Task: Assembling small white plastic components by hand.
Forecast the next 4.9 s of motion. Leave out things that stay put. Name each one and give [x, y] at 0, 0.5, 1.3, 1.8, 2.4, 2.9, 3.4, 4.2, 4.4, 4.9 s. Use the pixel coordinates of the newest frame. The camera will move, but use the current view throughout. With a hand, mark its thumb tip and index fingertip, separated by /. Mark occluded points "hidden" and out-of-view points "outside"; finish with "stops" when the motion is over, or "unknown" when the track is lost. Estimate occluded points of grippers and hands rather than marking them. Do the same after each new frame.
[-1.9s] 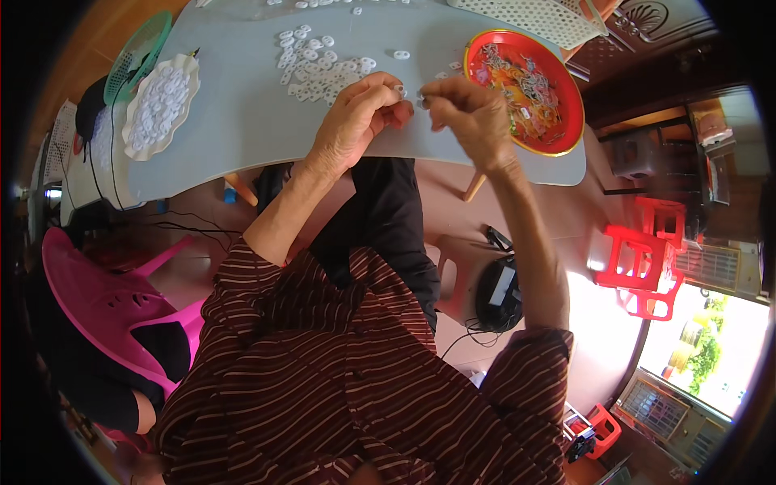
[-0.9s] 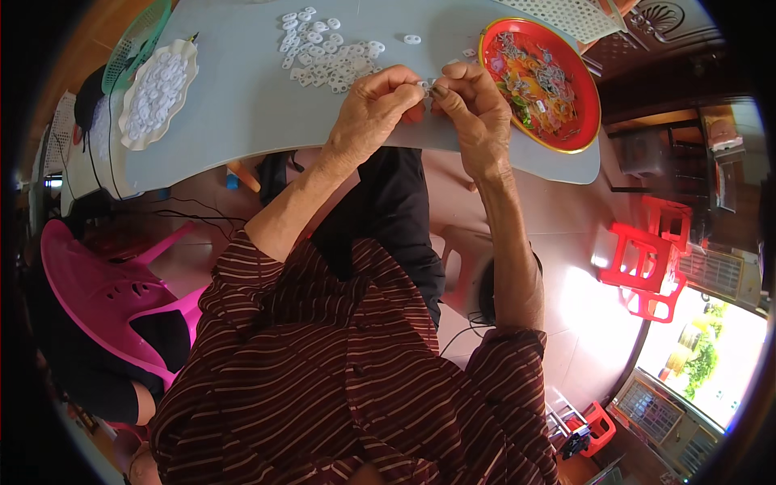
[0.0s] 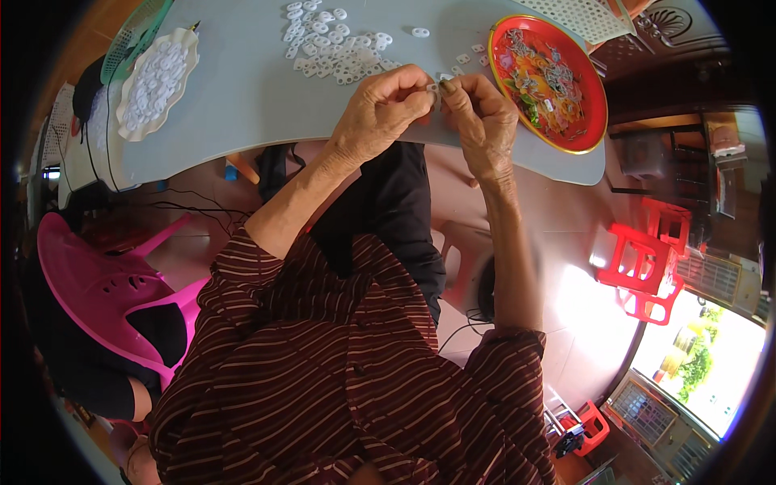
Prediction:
white plastic two-hole base piece: [433, 87] [433, 85] [447, 83] [448, 80] [457, 79] [444, 84] [448, 84] [442, 86] [442, 87] [444, 95]
white oval plastic cover: [420, 33] [420, 33] hidden hidden [443, 71] [444, 68] [450, 76] [443, 83] [442, 84] [443, 94]
left hand: [428, 94]/[422, 103] [430, 92]/[427, 102] [425, 27]/[415, 21] [413, 36]/[404, 28] [437, 74]/[439, 81] [441, 62]/[441, 71] [451, 72]/[431, 83] [443, 71]/[430, 83] [439, 73]/[427, 81] [439, 78]/[434, 88]
right hand: [445, 84]/[444, 96] [450, 77]/[444, 91] [455, 86]/[449, 85] [453, 88]/[447, 83] [465, 83]/[458, 76] [445, 89]/[456, 70] [449, 88]/[458, 69] [428, 96]/[444, 75] [427, 95]/[444, 81] [432, 100]/[447, 92]

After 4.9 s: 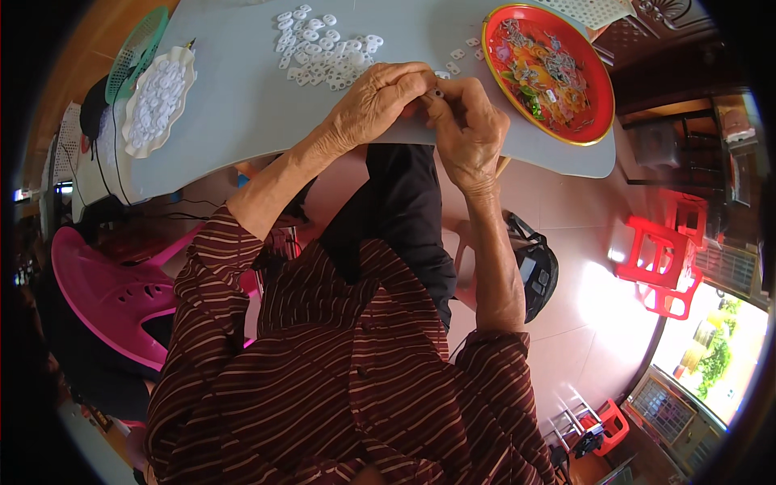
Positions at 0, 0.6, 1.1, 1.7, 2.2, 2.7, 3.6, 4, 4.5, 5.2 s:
white plastic two-hole base piece: [457, 53] [457, 53] [457, 53] hidden hidden [447, 48] [441, 73] [435, 77] [437, 84] [433, 83]
left hand: [429, 76]/[427, 87] [425, 98]/[410, 117] [417, 92]/[407, 119] [423, 92]/[417, 110] [421, 70]/[423, 85] [436, 51]/[439, 56] [420, 62]/[437, 63] [420, 73]/[434, 73] [422, 77]/[433, 82] [423, 81]/[424, 90]
right hand: [425, 99]/[439, 90] outside [465, 49]/[464, 49] [469, 54]/[473, 60] [451, 48]/[446, 36] [457, 39]/[449, 31] [455, 61]/[451, 49] [538, 41]/[536, 39] [526, 41]/[533, 34] [458, 80]/[452, 78]

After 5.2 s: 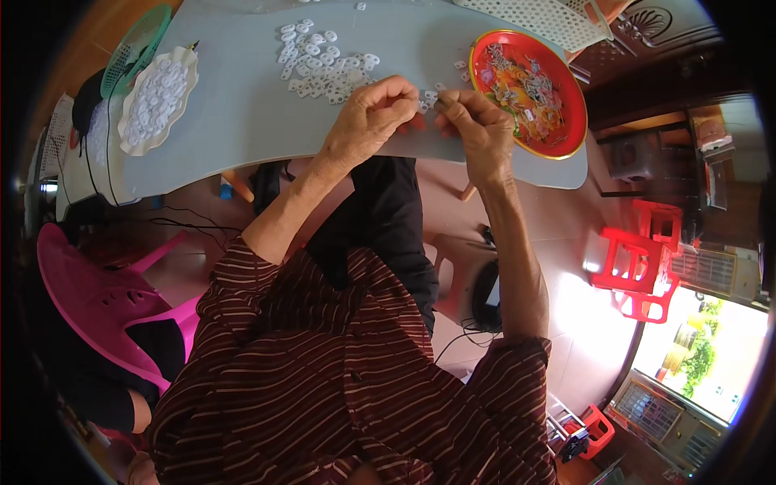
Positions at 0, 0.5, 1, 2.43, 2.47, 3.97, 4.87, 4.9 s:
white plastic two-hole base piece: [423, 102] [428, 99] [429, 96] [432, 105] [432, 106] [435, 98] [437, 91] [442, 88]
white oval plastic cover: [371, 58] [371, 58] [371, 58] [371, 58] [371, 58] [372, 62] [430, 76] [431, 78]
left hand: [415, 100]/[415, 108] [421, 105]/[420, 114] [421, 108]/[422, 110] [421, 110]/[425, 114] [422, 110]/[426, 114] [373, 50]/[370, 42] [419, 67]/[425, 74] [421, 69]/[427, 75]

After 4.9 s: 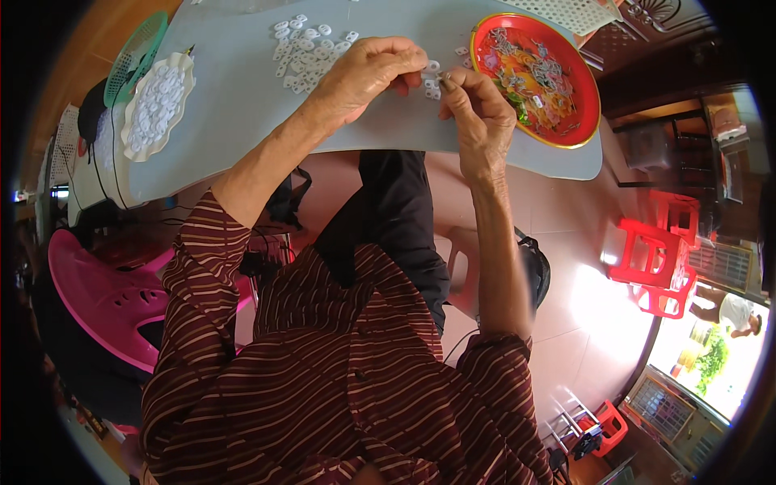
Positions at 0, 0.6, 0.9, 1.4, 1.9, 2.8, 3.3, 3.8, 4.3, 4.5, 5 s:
white plastic two-hole base piece: [444, 76] [440, 81] [443, 80] [443, 81] [443, 83] [444, 82] [436, 85] [434, 95] [432, 100] [432, 104] [458, 50]
white oval plastic cover: [432, 65] [430, 77] [434, 81] [438, 66] [446, 75] [445, 77] [436, 82] [434, 93] [432, 98] [432, 103] [457, 48]
left hand: [420, 57]/[428, 64] [425, 78]/[432, 79] [428, 82]/[434, 73] [428, 59]/[432, 64] [434, 72]/[438, 66] [435, 72]/[430, 78] [426, 77]/[415, 83] [423, 83]/[410, 90] [417, 103]/[410, 97] [417, 102]/[414, 98] [414, 87]/[405, 104]
right hand: [443, 84]/[442, 84] [445, 85]/[442, 82] [450, 83]/[447, 80] [447, 84]/[449, 73] [448, 86]/[453, 69] [449, 89]/[454, 70] [431, 98]/[440, 72] [422, 106]/[435, 88] [423, 111]/[434, 95] [424, 112]/[437, 103] [470, 55]/[465, 50]

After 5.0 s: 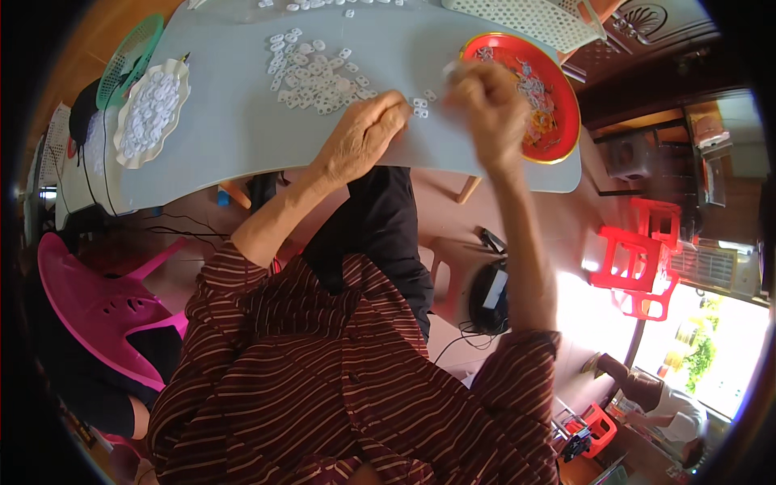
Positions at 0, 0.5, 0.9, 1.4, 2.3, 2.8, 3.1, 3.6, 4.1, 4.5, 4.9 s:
white plastic two-hole base piece: hidden hidden hidden hidden [419, 87] [390, 101] [393, 98] [398, 90] [414, 94] [404, 106] [410, 111]
left hand: [408, 106]/[398, 121] [396, 109]/[394, 136] [409, 116]/[404, 133] [414, 115]/[409, 132] [400, 95]/[406, 100] [365, 98]/[373, 102] [376, 107]/[382, 112] [390, 99]/[390, 94] [405, 98]/[408, 93] [403, 104]/[405, 107] [406, 112]/[407, 112]
right hand: [462, 76]/[458, 70] outside [368, 64]/[360, 59] [356, 65]/[355, 59] [424, 82]/[421, 87] [408, 92]/[405, 87] [404, 92]/[407, 86] [407, 82]/[400, 92] [427, 90]/[423, 93] [454, 81]/[454, 79] [520, 67]/[515, 63]

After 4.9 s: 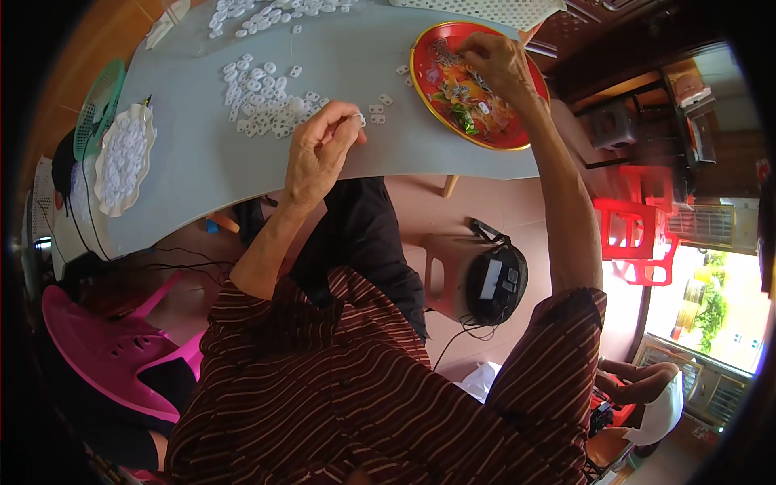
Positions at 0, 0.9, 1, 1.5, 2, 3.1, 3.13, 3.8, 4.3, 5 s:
left hand: [356, 120]/[358, 120] [360, 124]/[360, 123] [358, 123]/[359, 122] [348, 123]/[350, 123] [336, 118]/[339, 114] [362, 127]/[363, 125] [361, 127]/[362, 126] [355, 115]/[355, 117] [355, 121]/[357, 124] [360, 124]/[360, 127]
right hand: [471, 52]/[465, 48] [474, 56]/[473, 53] [474, 51]/[473, 48] [439, 31]/[439, 30] [428, 45]/[442, 40] [462, 56]/[461, 54] [462, 56]/[462, 54] [375, 125]/[372, 119] [376, 121]/[378, 104] [377, 122]/[383, 108]

